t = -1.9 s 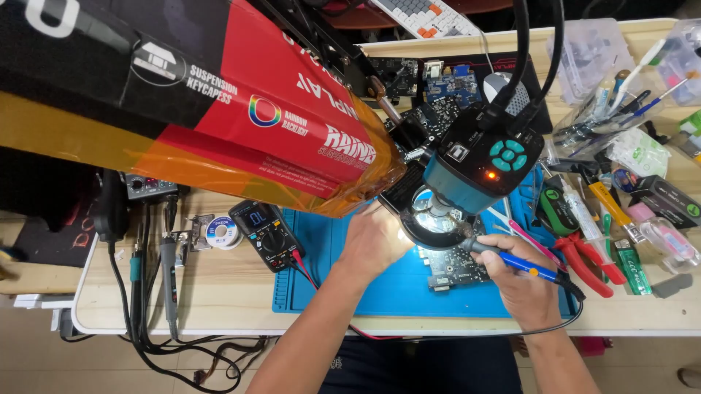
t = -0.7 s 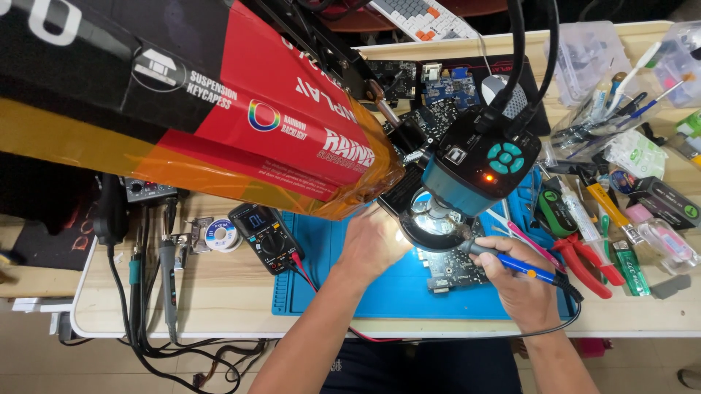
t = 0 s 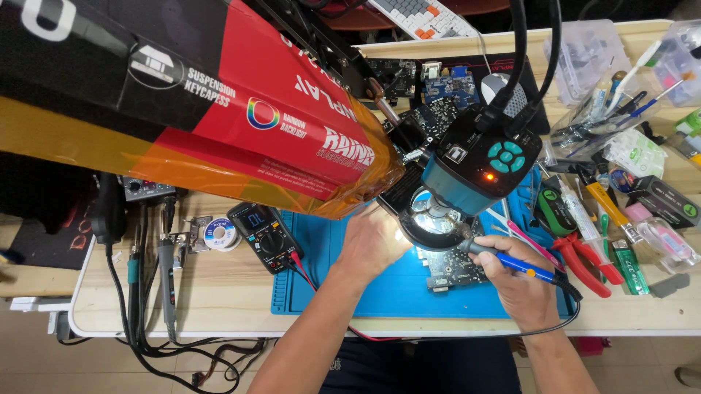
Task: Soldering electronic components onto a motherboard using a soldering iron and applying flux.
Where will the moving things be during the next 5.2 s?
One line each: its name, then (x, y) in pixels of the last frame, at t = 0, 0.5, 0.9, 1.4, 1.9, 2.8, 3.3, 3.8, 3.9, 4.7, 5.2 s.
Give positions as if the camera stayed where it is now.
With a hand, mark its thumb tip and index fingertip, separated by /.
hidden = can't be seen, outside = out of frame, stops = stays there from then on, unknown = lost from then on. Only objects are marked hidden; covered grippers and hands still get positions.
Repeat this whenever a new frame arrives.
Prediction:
blue-handled soldering iron: (508, 260) (509, 261) (508, 261) (508, 260) (510, 260) (511, 259) (515, 265) stops
plain white solder wick spool: hidden hidden hidden hidden hidden (388, 224) (375, 219) (362, 223) (360, 224) (340, 230) (340, 230)
left hand: (405, 226)/(396, 231) (406, 225)/(398, 230) (404, 226)/(396, 232) (406, 225)/(397, 230) (406, 226)/(395, 232) (408, 217)/(398, 219) (380, 214)/(379, 206) (374, 236)/(349, 198) (380, 243)/(354, 201) (418, 279)/(393, 230) (421, 287)/(394, 232)
right hand: (483, 252)/(476, 239) (482, 252)/(475, 240) (482, 252)/(475, 240) (483, 251)/(475, 240) (482, 252)/(475, 239) (487, 252)/(480, 239) (489, 254)/(485, 241) (492, 257)/(488, 244) (496, 258)/(491, 246) (498, 257)/(492, 243) (499, 257)/(496, 242)

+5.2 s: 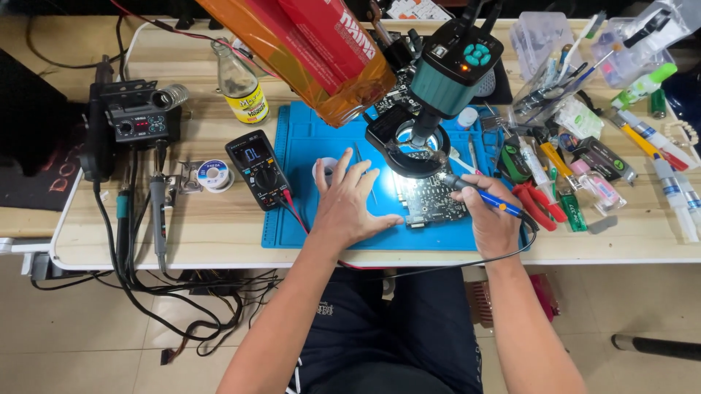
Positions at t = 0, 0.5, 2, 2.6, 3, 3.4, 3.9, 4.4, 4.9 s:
blue-handled soldering iron: (483, 196) (484, 195) (511, 198) (473, 265) (443, 251) (393, 244) (378, 233) stops
white flux syringe: (533, 165) (533, 165) (533, 165) (533, 165) (533, 165) (533, 165) (550, 158) (486, 221) (447, 214)
left hand: (399, 219)/(377, 172) (402, 224)/(377, 176) (402, 223)/(381, 174) (454, 244)/(449, 240) (442, 261)/(437, 264) (392, 247)/(394, 255) (377, 238)/(378, 241) (376, 242)/(376, 245) (375, 238)/(376, 239)
right hand: (467, 187)/(464, 177) (468, 187)/(466, 177) (500, 186)/(498, 176) (465, 273)/(480, 258) (456, 273)/(463, 247) (544, 183)/(555, 167) (555, 184)/(564, 175) (487, 256)/(496, 247) (456, 262)/(451, 235)

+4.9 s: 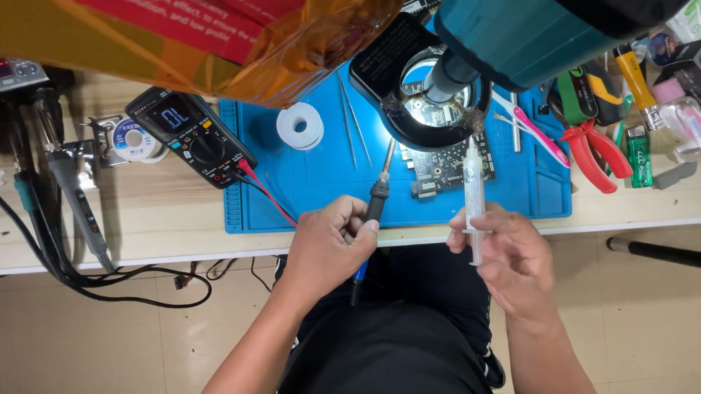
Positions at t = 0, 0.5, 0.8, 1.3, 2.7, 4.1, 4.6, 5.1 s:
blue-handled soldering iron: (373, 217) (372, 215) (372, 214) (373, 212) (371, 214) (404, 231) (473, 265) (527, 229)
white flux syringe: (473, 197) (447, 189) (438, 185) (435, 180) (430, 182) (565, 100) stops
left hand: (370, 227)/(371, 224) (369, 224)/(370, 222) (368, 225)/(371, 222) (368, 224)/(370, 221) (372, 223)/(371, 225) (408, 241)/(405, 243) (484, 296)/(457, 284) (422, 213)/(383, 124)
right hand: (481, 270)/(476, 223) (454, 258)/(449, 202) (460, 228)/(446, 182) (452, 213)/(440, 172) (446, 206)/(433, 170) (540, 163)/(576, 126) (469, 278)/(471, 258) (504, 216)/(519, 198)

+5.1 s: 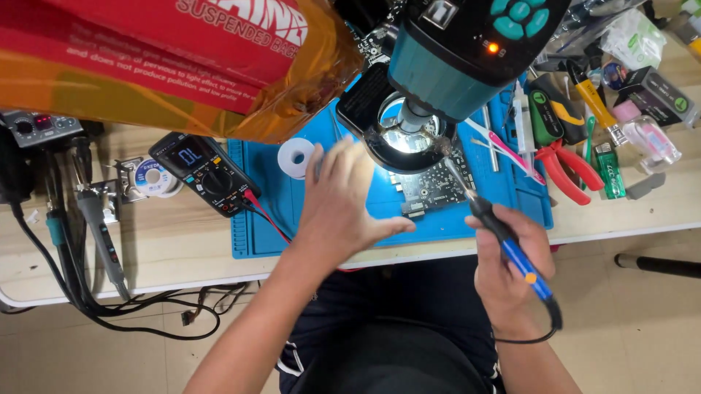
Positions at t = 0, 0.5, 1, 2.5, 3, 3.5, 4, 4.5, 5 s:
blue-handled soldering iron: (504, 239) (495, 212) (486, 208) (472, 211) (469, 208) stops
left hand: (411, 231)/(370, 152) (429, 227)/(384, 124) (426, 235)/(385, 127) (421, 230)/(374, 132) (420, 230)/(375, 140) (419, 229)/(372, 157) (418, 229)/(374, 133) stops
right hand: (482, 228)/(495, 211) (465, 187)/(471, 178) (458, 188)/(465, 179) (444, 197)/(450, 185) (441, 197)/(444, 186) stops

